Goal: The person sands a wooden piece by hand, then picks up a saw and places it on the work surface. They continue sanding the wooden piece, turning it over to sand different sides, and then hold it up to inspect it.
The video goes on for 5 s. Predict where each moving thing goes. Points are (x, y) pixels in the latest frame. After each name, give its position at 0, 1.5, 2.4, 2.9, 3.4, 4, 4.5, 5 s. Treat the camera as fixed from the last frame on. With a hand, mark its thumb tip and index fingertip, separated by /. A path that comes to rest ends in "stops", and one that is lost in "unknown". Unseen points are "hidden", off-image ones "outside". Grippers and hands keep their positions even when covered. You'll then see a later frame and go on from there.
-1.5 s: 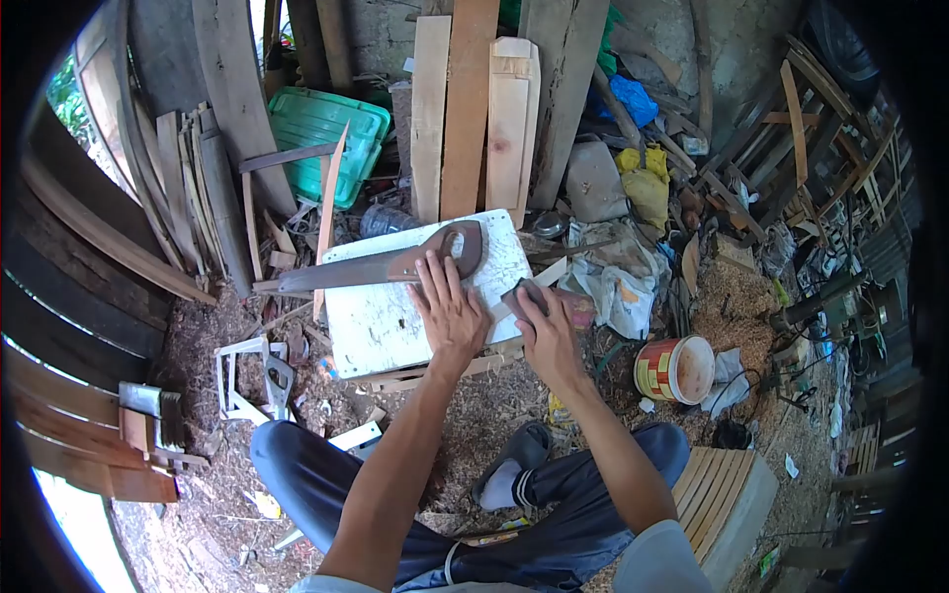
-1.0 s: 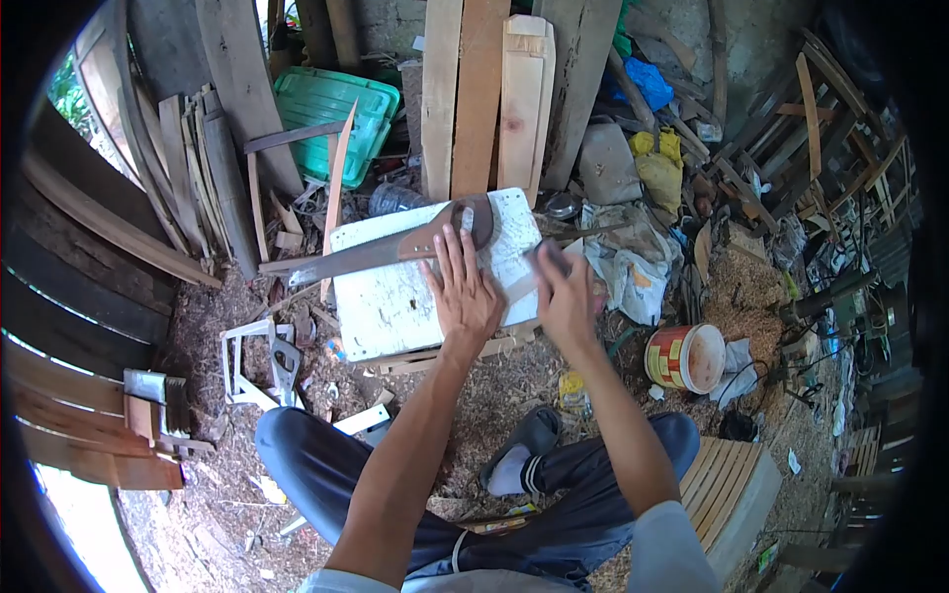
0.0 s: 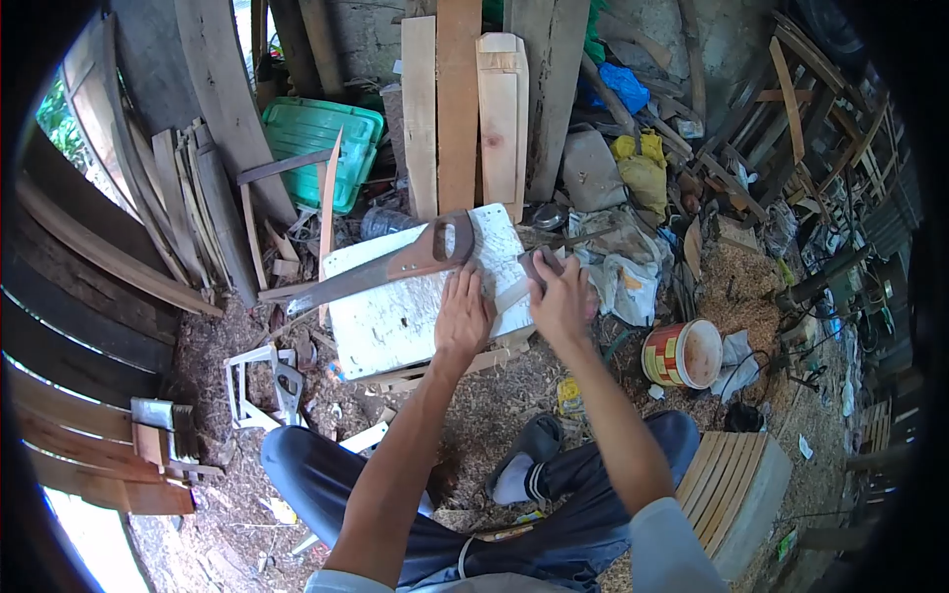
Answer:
reddish-brown sanding block: (540, 267) (515, 283) (528, 292) (571, 254) (554, 262) (569, 253) (546, 277) (553, 265)
right hand: (533, 290)/(536, 262) (510, 301)/(512, 271) (529, 300)/(534, 270) (555, 271)/(560, 245) (545, 280)/(548, 252) (564, 272)/(563, 241) (538, 295)/(539, 265) (545, 287)/(543, 257)

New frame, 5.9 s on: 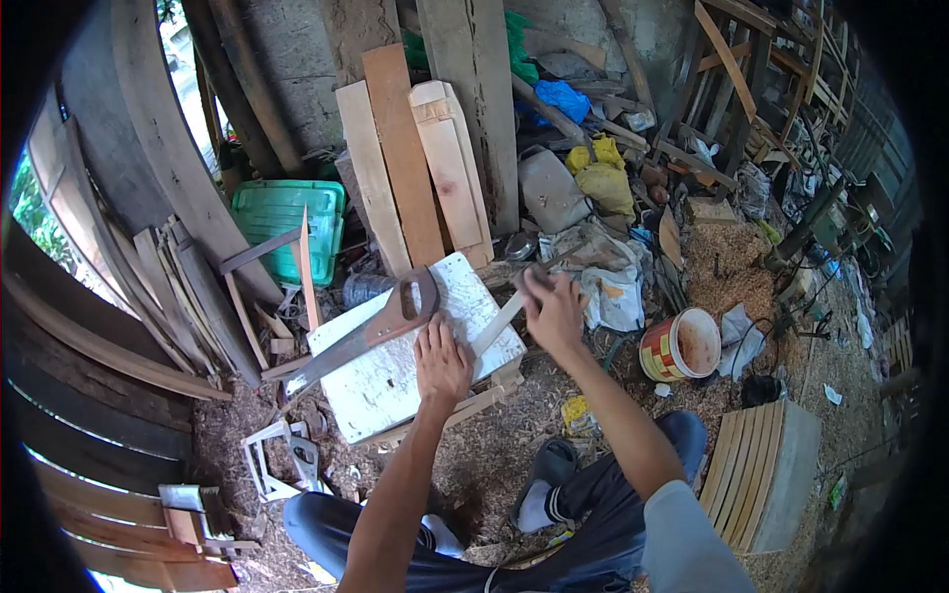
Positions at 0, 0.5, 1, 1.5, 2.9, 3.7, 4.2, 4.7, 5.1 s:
reddish-brown sanding block: (534, 285) (501, 328) (532, 293) (514, 310) (533, 287) (530, 274) (511, 317) stops
right hand: (529, 302)/(526, 274) (506, 354)/(488, 332) (528, 314)/(524, 288) (510, 329)/(506, 304) (529, 302)/(526, 278) (523, 289)/(527, 263) (507, 337)/(502, 304) stops

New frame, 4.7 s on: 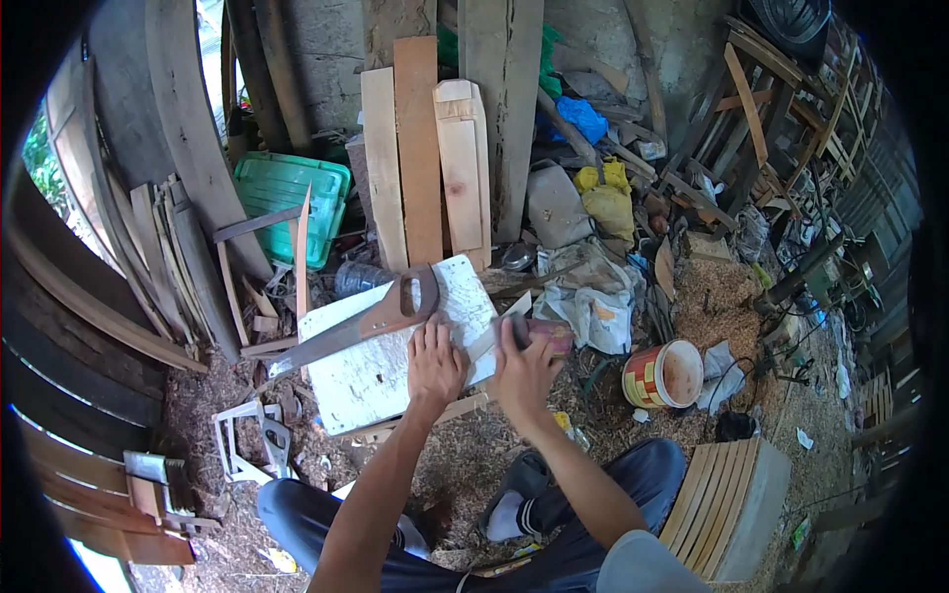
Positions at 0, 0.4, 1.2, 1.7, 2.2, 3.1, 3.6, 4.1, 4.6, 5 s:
reddish-brown sanding block: (513, 332) (507, 331) (496, 347) (508, 329) (529, 300) (519, 296) (536, 284) (526, 286) (511, 317) (520, 298)
right hand: (499, 346)/(511, 316) (503, 343)/(505, 311) (497, 362)/(494, 332) (507, 348)/(499, 321) (520, 319)/(526, 293) (513, 313)/(513, 286) (528, 305)/(529, 276) (518, 301)/(518, 276) (501, 339)/(500, 310) (515, 321)/(515, 291)

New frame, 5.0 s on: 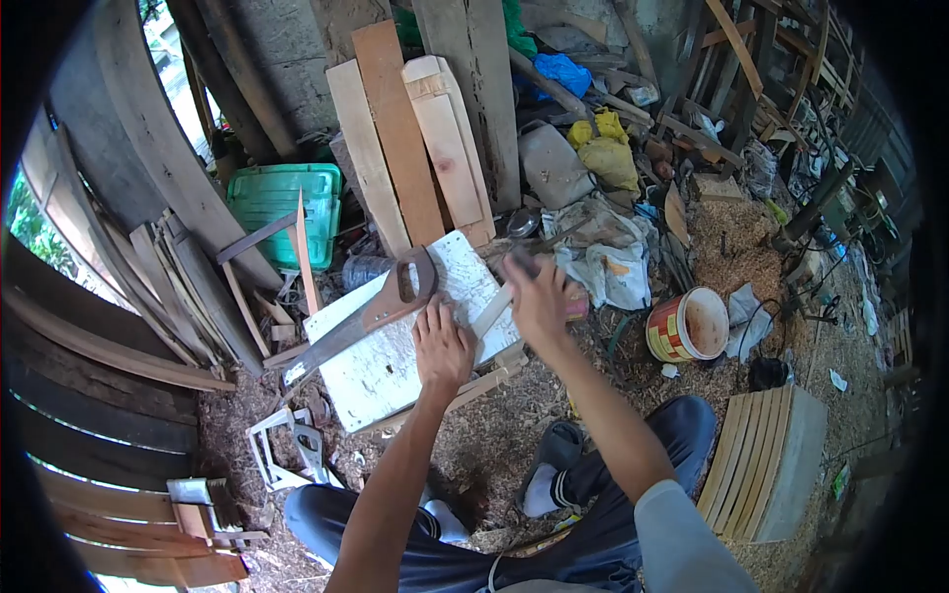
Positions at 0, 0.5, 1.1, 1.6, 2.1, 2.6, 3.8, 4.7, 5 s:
reddish-brown sanding block: (519, 267) (514, 292) (519, 297) (504, 288) (515, 275) (518, 266) (491, 314) (500, 311) (527, 260)
right hand: (517, 291)/(512, 260) (510, 307)/(512, 277) (507, 317)/(513, 289) (497, 307)/(497, 277) (508, 296)/(505, 268) (509, 286)/(509, 256) (498, 329)/(491, 304) (506, 324)/(498, 300) (529, 279)/(523, 254)

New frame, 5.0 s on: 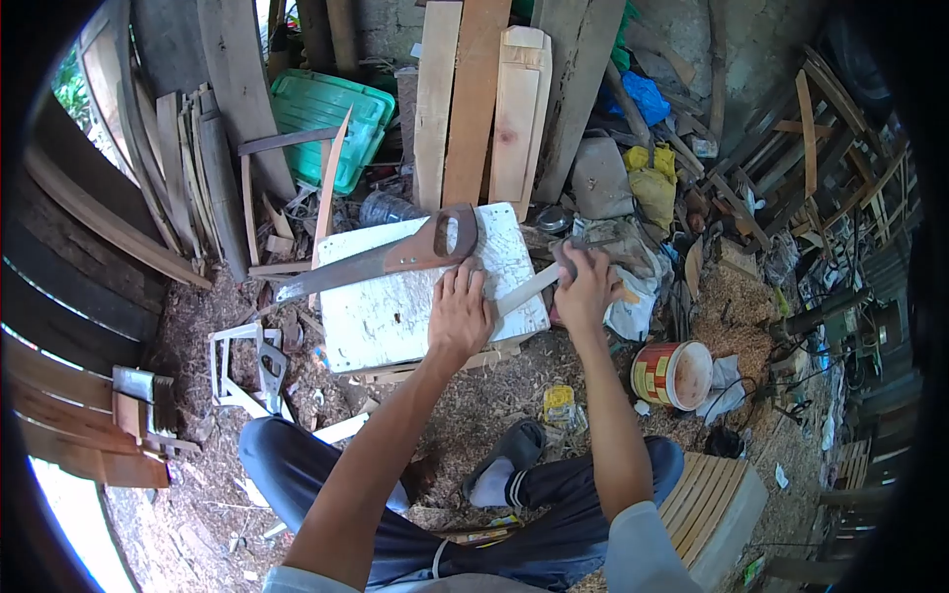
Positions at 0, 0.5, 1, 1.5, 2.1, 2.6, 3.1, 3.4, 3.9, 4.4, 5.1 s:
reddish-brown sanding block: (571, 258) (552, 267) (534, 277) (541, 297) (568, 269) (570, 255) (569, 245) (535, 292) (553, 277) (566, 263) (531, 298)
right hand: (566, 276)/(569, 250) (548, 285)/(547, 262) (526, 296)/(528, 269) (532, 311)/(538, 284) (559, 283)/(567, 259) (560, 268)/(569, 245) (555, 259)/(564, 238) (523, 314)/(525, 291) (544, 297)/(545, 271) (559, 279)/(564, 252) (529, 321)/(525, 296)

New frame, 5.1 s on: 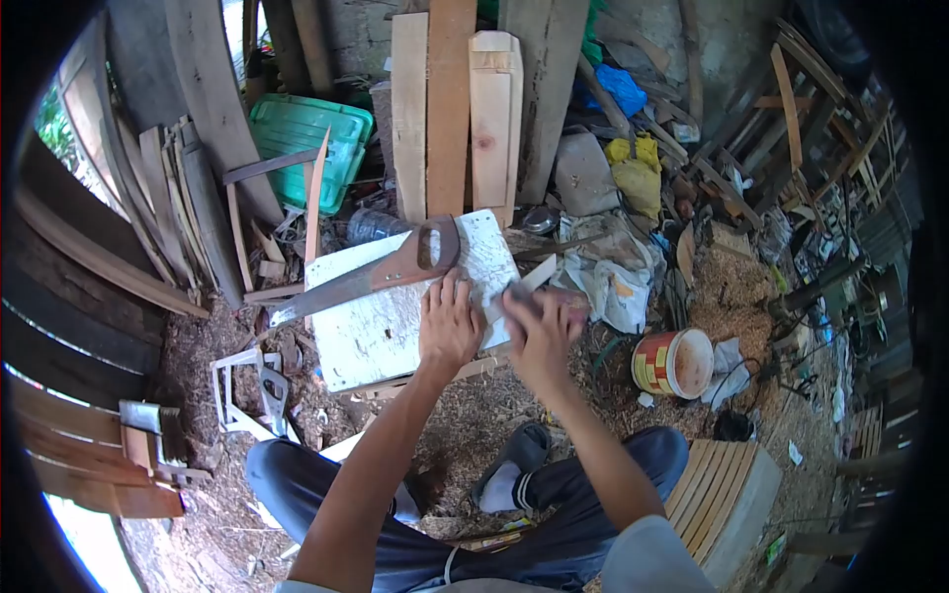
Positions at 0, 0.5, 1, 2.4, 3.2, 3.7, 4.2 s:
thin pale wooden strip: (506, 301) (505, 301) (504, 303) (508, 302) (487, 324) (532, 277) (486, 313)
reddish-brown sanding block: (517, 302) (514, 309) (531, 285) (597, 274) (545, 255) (581, 250) (578, 294)
left hand: (474, 308)/(465, 284) (474, 309)/(466, 282) (471, 308)/(464, 281) (507, 316)/(491, 293) (502, 291)/(500, 283) (533, 285)/(524, 291) (524, 313)/(519, 280)
right hand: (517, 325)/(511, 301) (512, 324)/(509, 297) (523, 302)/(522, 276) (615, 258)/(590, 268) (518, 272)/(531, 241) (572, 258)/(566, 237) (584, 286)/(587, 276)

